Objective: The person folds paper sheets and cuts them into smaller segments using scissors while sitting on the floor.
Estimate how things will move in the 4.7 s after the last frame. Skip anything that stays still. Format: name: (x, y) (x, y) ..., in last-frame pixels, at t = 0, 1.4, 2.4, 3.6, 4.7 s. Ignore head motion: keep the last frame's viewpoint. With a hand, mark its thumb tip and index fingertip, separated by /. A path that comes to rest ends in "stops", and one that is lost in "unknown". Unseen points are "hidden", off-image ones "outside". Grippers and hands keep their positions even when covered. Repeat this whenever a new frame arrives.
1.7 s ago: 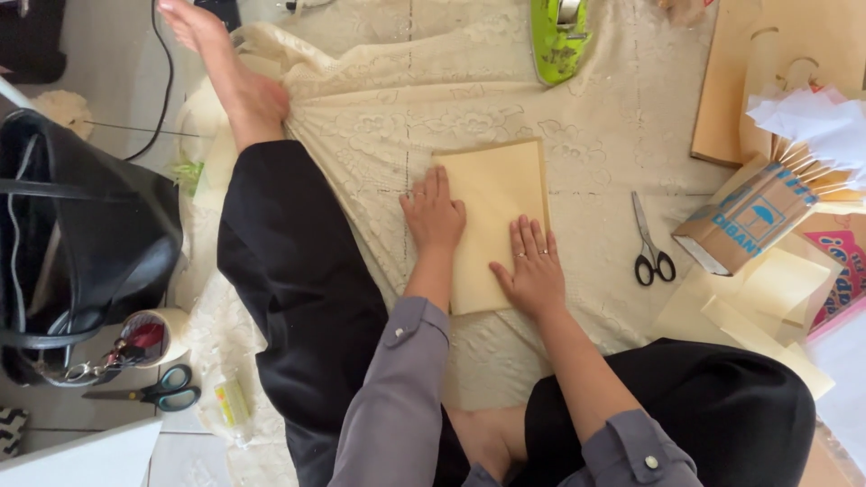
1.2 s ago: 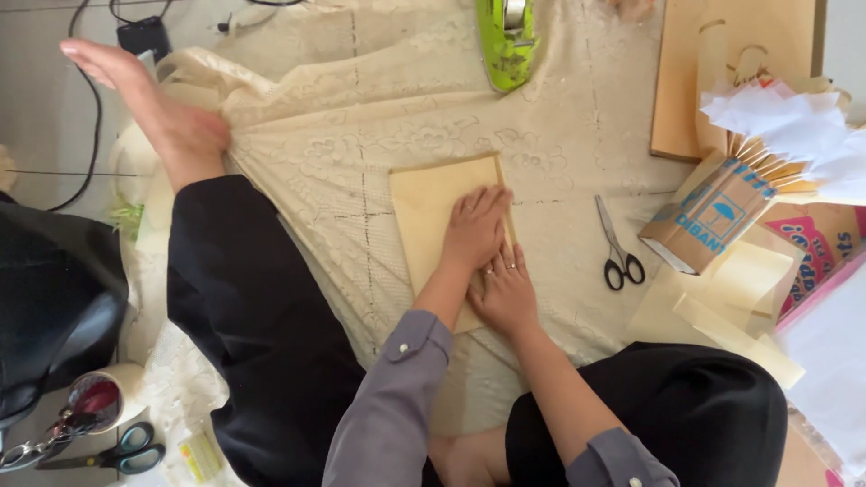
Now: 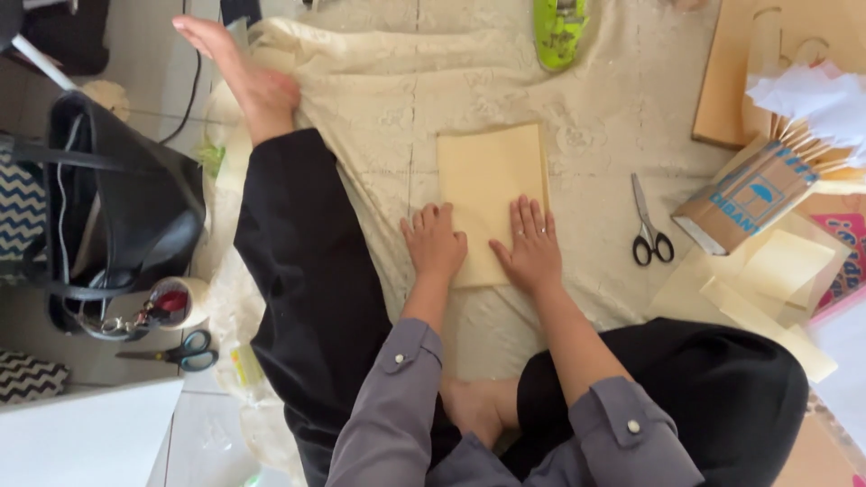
black-handled scissors: (645, 226) (647, 224) outside (369, 360) (419, 321)
large cream paper sheet: (492, 203) (472, 207) outside (375, 450) (383, 445)
left hand: (454, 231)/(448, 206) (436, 230)/(426, 214) (437, 480)/(445, 458) (314, 399)/(319, 387) (270, 426)/(273, 418)
right hand: (488, 242)/(513, 204) (640, 238)/(657, 247) (579, 484)/outside (407, 349)/(398, 338) (440, 326)/(440, 318)

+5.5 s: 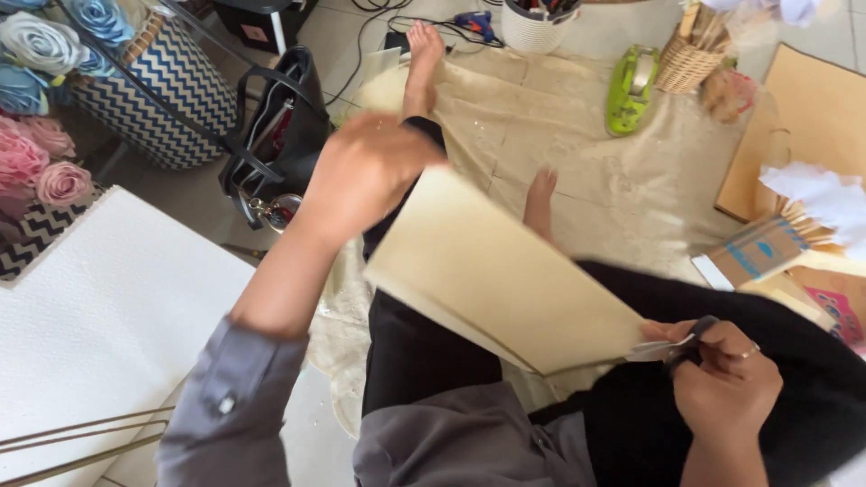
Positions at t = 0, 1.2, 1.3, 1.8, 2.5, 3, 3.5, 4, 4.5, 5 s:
black-handled scissors: (668, 348) (569, 349) (570, 346) (556, 354) (561, 360) (576, 334) (586, 318) (580, 324) (571, 330) (557, 318)
large cream paper sheet: (498, 277) (582, 237) (583, 231) (594, 222) (597, 221) (604, 196) (598, 201) (598, 259) (590, 243) (589, 221)
left hand: (413, 160)/(446, 165) (562, 99)/(578, 104) (557, 104)/(578, 100) (602, 235)/(580, 234) (585, 268)/(593, 277) (608, 254)/(612, 281) (611, 254)/(618, 280) (604, 184)/(594, 193) (567, 104)/(582, 117) (577, 86)/(584, 104)
right hand: (676, 362)/(688, 346) (612, 349)/(595, 351) (596, 339)/(594, 352) (567, 335)/(579, 345) (574, 341)/(586, 352) (604, 360)/(604, 346) (599, 352)/(610, 335) (606, 360)/(609, 341) (601, 360)/(600, 344) (571, 330)/(584, 330)

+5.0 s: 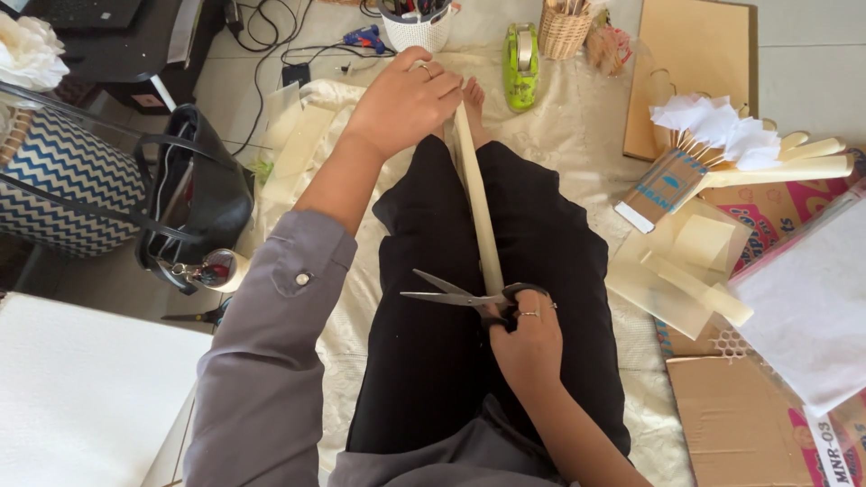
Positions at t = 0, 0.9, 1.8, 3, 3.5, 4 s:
black-handled scissors: (484, 300) (576, 365) (535, 396) (536, 404) stops
large cream paper sheet: (478, 203) (490, 219) (482, 214) (492, 226) (493, 218) (489, 219)
left hand: (432, 80)/(445, 95) (456, 172)/(464, 132) (493, 337)/(502, 291) (474, 192)/(495, 204) (484, 280)/(493, 266) (516, 321)/(495, 342)
right hand: (500, 309)/(510, 305) (561, 403)/(534, 407) (531, 427)/(522, 451) (526, 443)/(525, 457) (519, 435)/(527, 457) (516, 437)/(531, 465)

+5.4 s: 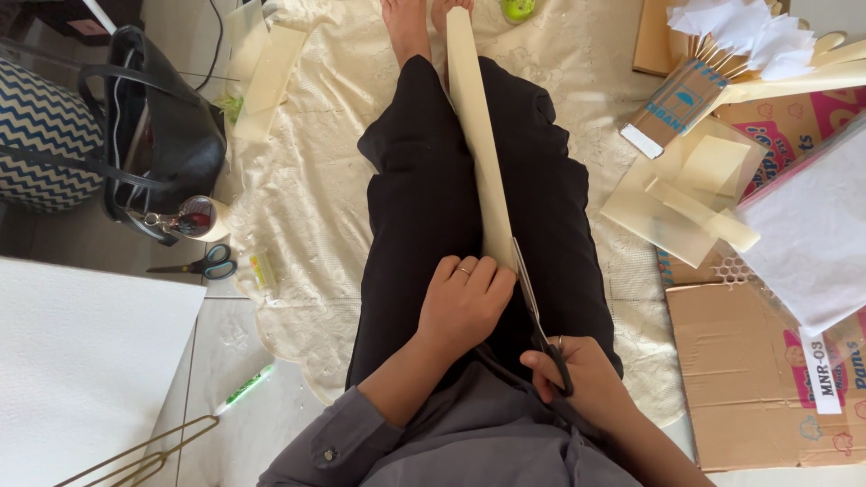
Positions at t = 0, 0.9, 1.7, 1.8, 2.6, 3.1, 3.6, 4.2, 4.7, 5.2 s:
black-handled scissors: (536, 322) (530, 277) (526, 246) (526, 245) (524, 220) (523, 207) (523, 208) (522, 185) (520, 162) (524, 138)
left hand: (497, 265)/(496, 286) (498, 265)/(496, 285) (512, 274)/(498, 286) (511, 275)/(499, 286) (507, 277)/(497, 286) (511, 280)/(487, 295) (499, 263)/(488, 287) stops
right hand: (520, 354)/(548, 395) (513, 307)/(540, 347) (507, 267)/(523, 305) (507, 264)/(523, 304) (504, 238)/(520, 282) (505, 230)/(522, 268) (504, 228)/(523, 271) (501, 204)/(520, 246) (497, 178)/(519, 222) (503, 157)/(525, 202)

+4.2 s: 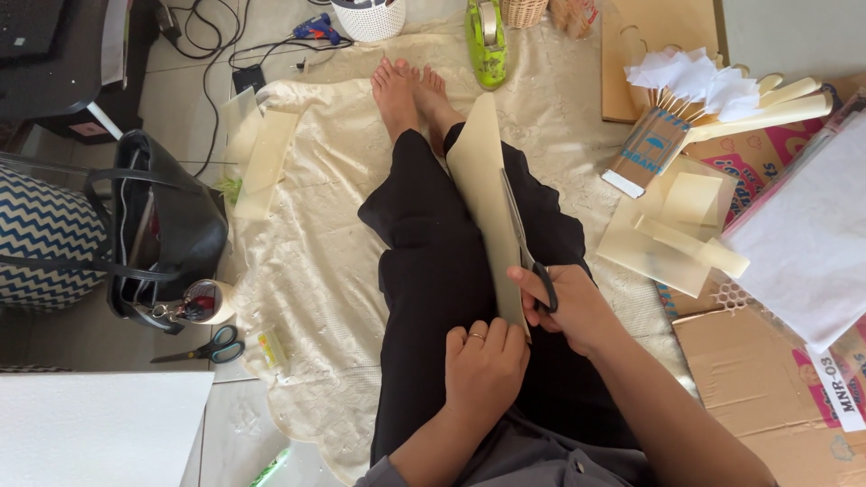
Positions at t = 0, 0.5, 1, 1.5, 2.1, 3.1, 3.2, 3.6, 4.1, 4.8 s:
black-handled scissors: (525, 249) (520, 229) (521, 207) (541, 117) (525, 166) (590, 147) (590, 148) (581, 161) (600, 149) (494, 146)
large cream paper sheet: (489, 210) (487, 211) (489, 215) (499, 216) (506, 238) (503, 180) (502, 183) (502, 188) (524, 183) (490, 165)
small cream paper piece: hidden hidden hidden hidden hidden (423, 224) (400, 204) (365, 173) stops
left hand: (516, 325)/(508, 354) (517, 327)/(507, 356) (513, 328)/(506, 359) (512, 331)/(505, 359) (527, 315)/(522, 347) (378, 218)/(381, 220) (352, 210)/(356, 208) (367, 200)/(344, 187) (438, 248)/(412, 227) (451, 177)/(464, 190)
right hand: (508, 268)/(531, 306) (502, 245)/(527, 285) (504, 225)/(531, 265) (520, 134)/(542, 183) (515, 204)/(547, 199) (567, 172)/(584, 169) (569, 173)/(586, 170) (583, 184)/(590, 182) (612, 177)/(617, 170) (484, 170)/(498, 169)

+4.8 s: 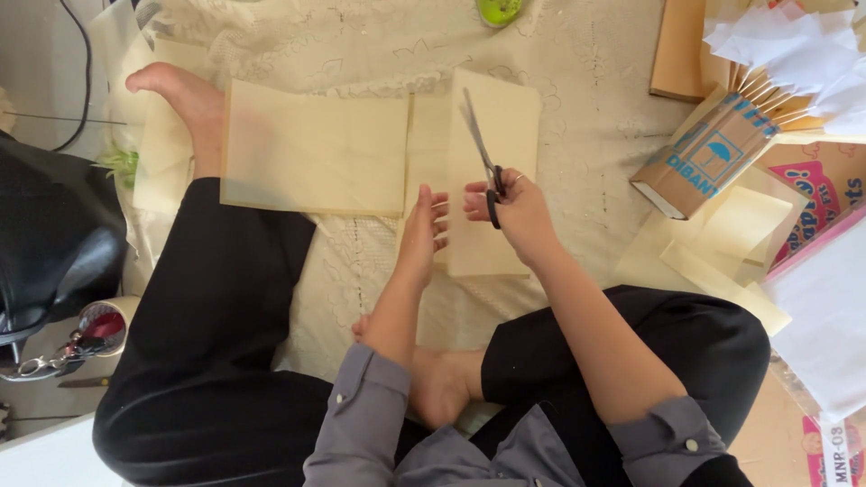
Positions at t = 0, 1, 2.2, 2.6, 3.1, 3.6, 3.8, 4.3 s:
black-handled scissors: (487, 165) (593, 167) stops
large cream paper sheet: (480, 176) (465, 182) (463, 180) (463, 179) (463, 180) (467, 180) stops
left hand: (424, 189)/(443, 194) (415, 198)/(406, 186) (391, 200)/(393, 186) (391, 203)/(394, 187) (392, 203)/(394, 188) (420, 208)/(413, 181) (420, 206)/(411, 179) (437, 180)/(423, 147)
right hand: (469, 193)/(491, 189) (538, 179)/(555, 164) (451, 208)/(481, 165) stops

